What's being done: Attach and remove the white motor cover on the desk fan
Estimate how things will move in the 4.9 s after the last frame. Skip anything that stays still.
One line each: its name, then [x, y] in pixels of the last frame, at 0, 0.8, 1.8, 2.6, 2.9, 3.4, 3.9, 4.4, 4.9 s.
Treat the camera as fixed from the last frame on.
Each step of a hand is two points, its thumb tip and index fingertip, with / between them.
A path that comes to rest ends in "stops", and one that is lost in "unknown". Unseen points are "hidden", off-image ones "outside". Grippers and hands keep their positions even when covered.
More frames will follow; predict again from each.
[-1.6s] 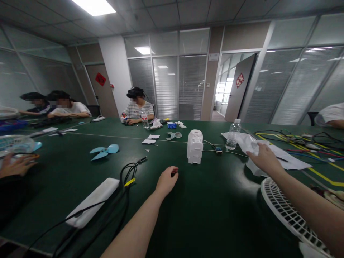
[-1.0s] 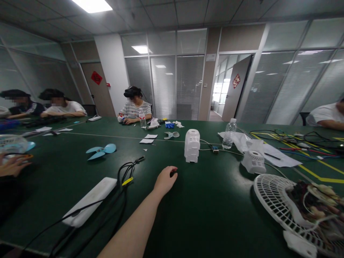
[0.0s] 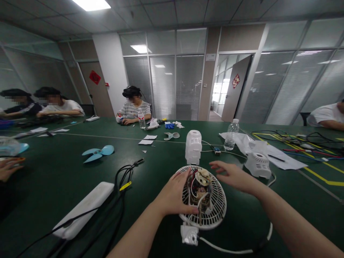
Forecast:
white vented motor cover: [193, 140] [201, 133] [202, 178] [204, 179] [204, 180] stops
left hand: [198, 214]/[192, 169] [198, 210]/[192, 167] [203, 206]/[192, 166] [200, 198]/[192, 168] [200, 202]/[193, 169] [199, 201]/[195, 171] [199, 199]/[195, 170] [199, 198]/[194, 169] [201, 202]/[196, 172]
right hand: [216, 174]/[209, 162] [203, 140]/[209, 125] [212, 195]/[216, 169] [211, 197]/[216, 167] [213, 199]/[215, 167] stops

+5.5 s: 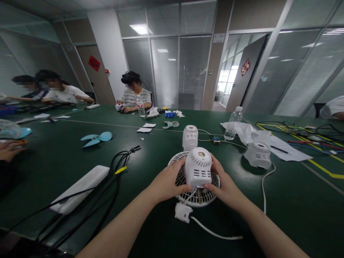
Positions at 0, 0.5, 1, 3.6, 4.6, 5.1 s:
white desk fan with grille and exposed motor: [194, 186] [193, 184] [194, 185] [313, 215] stops
white vented motor cover: [198, 167] [198, 167] [198, 167] hidden [261, 144] [261, 144]
left hand: [190, 188]/[187, 158] [190, 188]/[187, 158] [189, 191]/[188, 159] [172, 161]/[174, 158] stops
right hand: [203, 182]/[210, 153] [203, 184]/[210, 153] [201, 190]/[213, 153] unknown

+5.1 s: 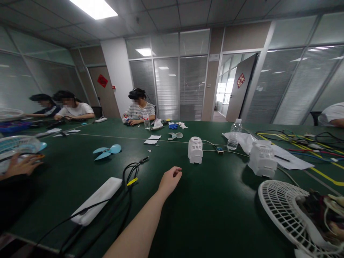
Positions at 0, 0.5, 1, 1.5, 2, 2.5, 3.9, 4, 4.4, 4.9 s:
white desk fan with grille and exposed motor: [306, 215] [243, 198] [199, 186] [198, 184] [198, 186] [198, 186] [206, 191] stops
white vented motor cover: [195, 148] [195, 148] [195, 148] [194, 146] [199, 148] [205, 140] [204, 176] stops
left hand: [181, 172]/[182, 170] [183, 173]/[184, 169] [183, 173]/[184, 165] [184, 173]/[184, 164] [184, 173]/[184, 165] [184, 173]/[184, 165] [200, 195]/[193, 164] [199, 195]/[192, 164] [197, 193]/[193, 166] [196, 193]/[195, 166]

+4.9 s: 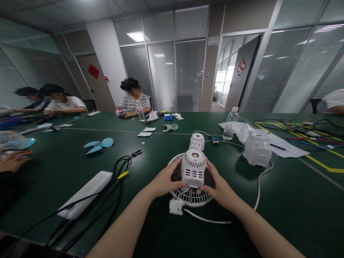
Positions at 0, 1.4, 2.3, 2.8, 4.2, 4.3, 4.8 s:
left hand: [185, 184]/[185, 157] [184, 183]/[183, 157] [187, 188]/[184, 159] [188, 187]/[185, 160] [180, 170]/[180, 157] [183, 177]/[181, 157] [188, 187]/[184, 159]
right hand: [199, 186]/[205, 157] [202, 183]/[204, 159] [202, 188]/[204, 159] [203, 188]/[203, 162] [198, 192]/[207, 158] [199, 191]/[205, 160] [201, 192]/[201, 164]

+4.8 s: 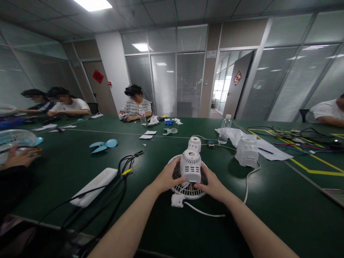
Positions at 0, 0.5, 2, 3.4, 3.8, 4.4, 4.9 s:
white desk fan with grille and exposed motor: [189, 182] [189, 182] [280, 196] [279, 191] [256, 185] [230, 179] [189, 173]
white vented motor cover: [191, 165] [190, 165] [298, 189] [248, 140] stops
left hand: [185, 180]/[182, 156] [185, 180]/[182, 156] [174, 171]/[176, 166] [173, 169]/[175, 164] [173, 169]/[176, 165] [175, 170]/[176, 165] [182, 181]/[181, 157]
right hand: [195, 184]/[196, 162] [197, 180]/[198, 161] [310, 206]/[314, 181] [255, 136]/[265, 128] unknown

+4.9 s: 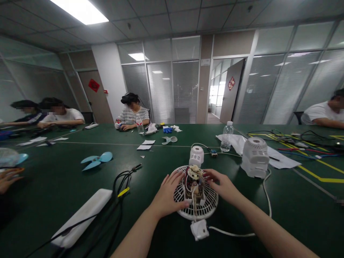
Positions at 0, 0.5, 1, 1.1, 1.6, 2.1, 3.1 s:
white desk fan with grille and exposed motor: [195, 191] [195, 190] [195, 191] [196, 192] [200, 199] [200, 200] [200, 203]
white vented motor cover: [197, 156] [196, 155] [214, 158] [214, 167] [204, 179] [203, 180] [203, 183]
left hand: [189, 204]/[185, 173] [189, 203]/[186, 174] [192, 204]/[188, 176] [195, 205]/[189, 177] [199, 206]/[186, 169] [198, 205]/[190, 174] [196, 204]/[191, 177]
right hand: [209, 181]/[202, 171] [197, 161]/[198, 149] [218, 173]/[227, 155] [220, 180]/[229, 160] [213, 193]/[214, 169] [212, 195]/[214, 169] [214, 203]/[211, 173]

